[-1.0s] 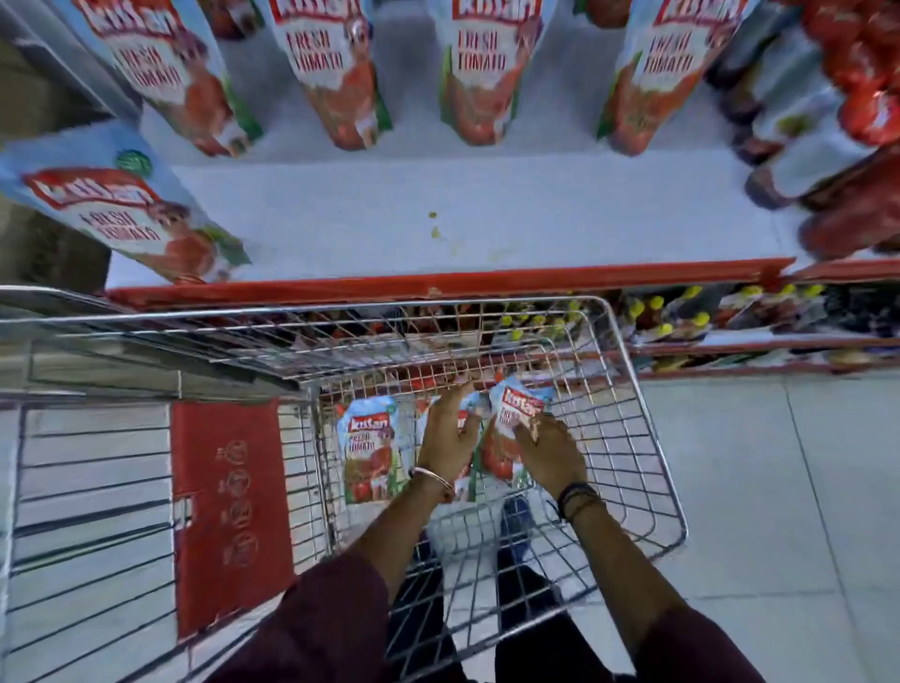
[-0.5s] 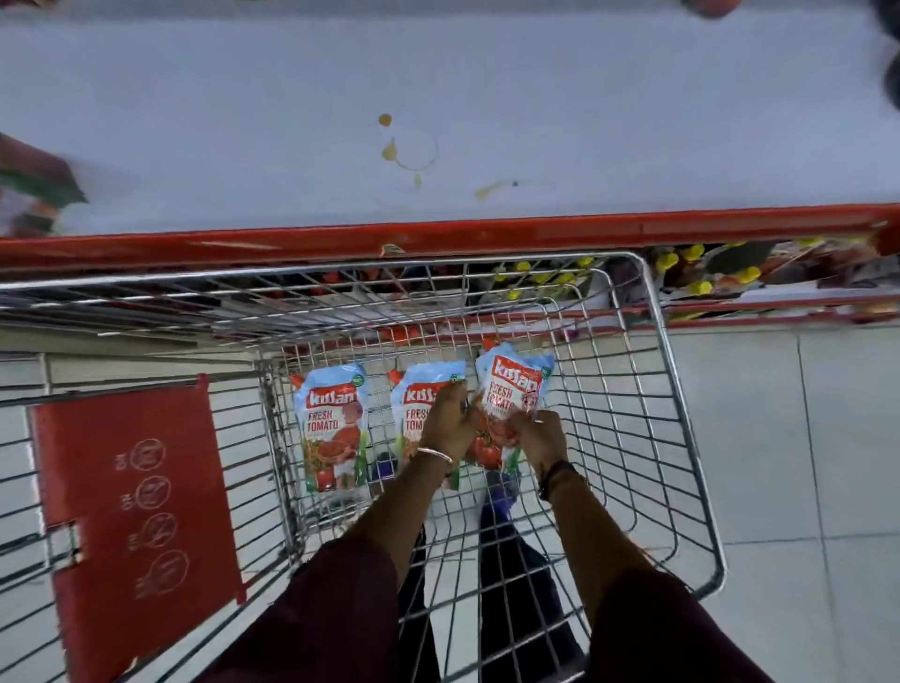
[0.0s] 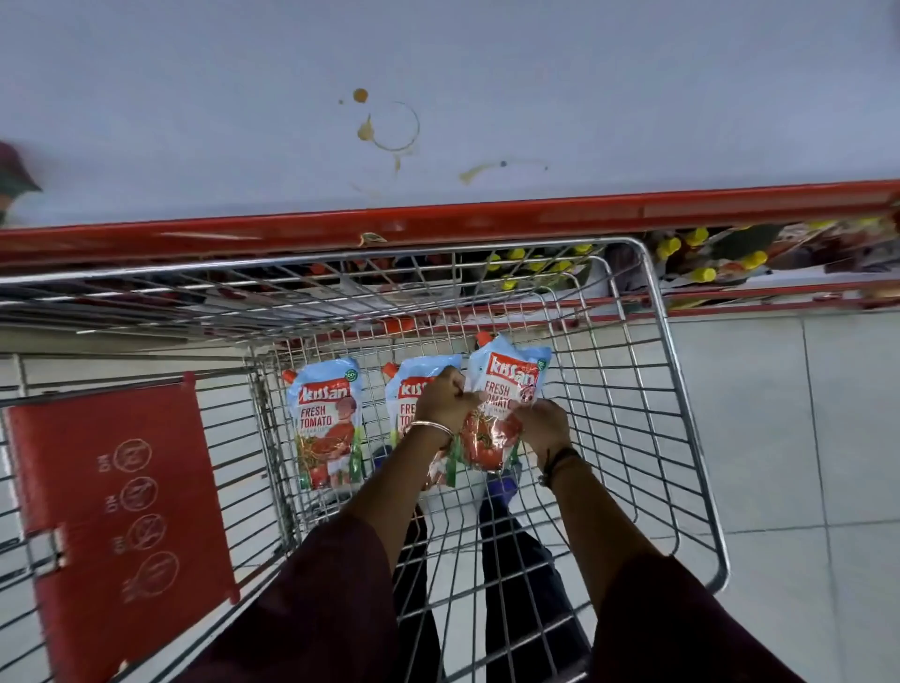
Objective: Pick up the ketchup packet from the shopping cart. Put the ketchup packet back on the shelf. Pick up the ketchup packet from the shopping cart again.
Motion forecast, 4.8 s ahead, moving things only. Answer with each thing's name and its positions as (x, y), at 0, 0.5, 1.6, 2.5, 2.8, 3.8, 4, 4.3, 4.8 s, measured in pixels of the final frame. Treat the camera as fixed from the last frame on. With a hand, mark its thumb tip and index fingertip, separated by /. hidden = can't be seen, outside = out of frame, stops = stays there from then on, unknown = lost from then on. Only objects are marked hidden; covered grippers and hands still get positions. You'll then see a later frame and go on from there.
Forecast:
Kissan ketchup pouch: (499, 401) (512, 392) (852, 23) (872, 35) stops
Kissan ketchup pouch: (415, 415) (415, 415) (415, 415) (415, 415) (415, 415) (441, 414) (451, 398) (470, 346) (518, 10)
left hand: (487, 395)/(467, 391) (488, 403)/(459, 410) (812, 24)/outside (529, 294)/(518, 238) (392, 407)/(384, 389) (415, 436)/(415, 436) (407, 435)/(402, 412) (422, 428)/(374, 418) (416, 38)/outside
right hand: (507, 407)/(505, 408) (535, 403)/(542, 399) outside (687, 329)/(733, 279) (473, 410)/(482, 401) (450, 431)/(446, 424) (471, 423)/(472, 425) (509, 403)/(516, 391) (651, 2)/outside

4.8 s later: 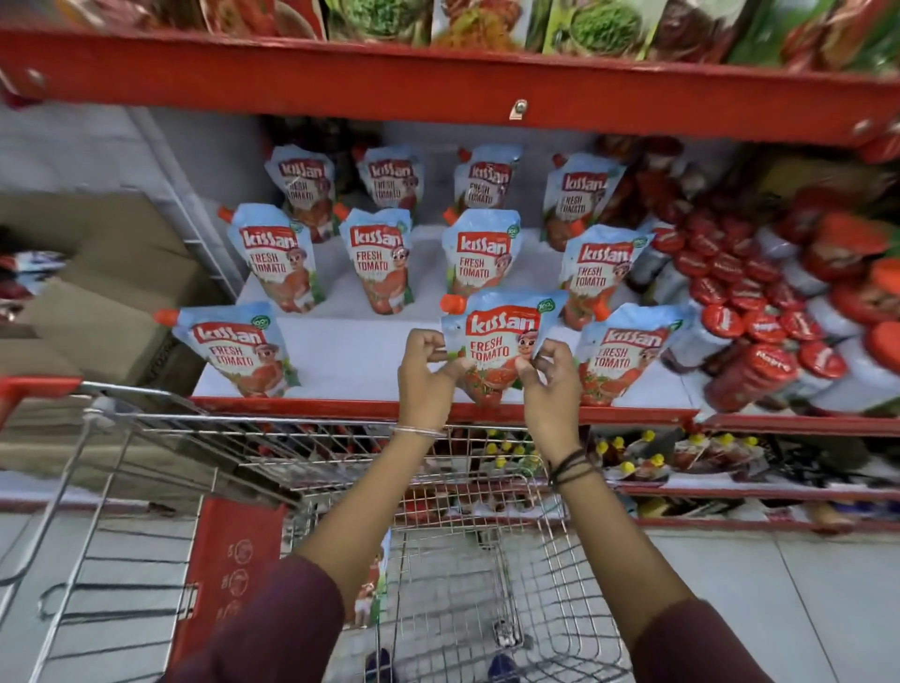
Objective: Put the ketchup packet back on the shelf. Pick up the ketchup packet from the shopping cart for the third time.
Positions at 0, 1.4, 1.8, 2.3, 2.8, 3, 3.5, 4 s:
Kissan ketchup pouch: (371, 580) (371, 580) (353, 561) (359, 567) (371, 524) (369, 489) (347, 360) (368, 348)
left hand: (467, 361)/(448, 347) (355, 492)/(352, 483) (339, 575)/(339, 574) (348, 575)/(347, 584) (349, 545)/(339, 533) (347, 506)/(336, 504) (331, 374)/(316, 364) (347, 359)/(341, 349)
right hand: (521, 357)/(527, 351) (432, 507)/(444, 483) (381, 574)/(387, 566) (370, 572)/(374, 573) (391, 538)/(399, 530) (392, 501)/(396, 491) (384, 363)/(388, 358) (397, 352)/(405, 348)

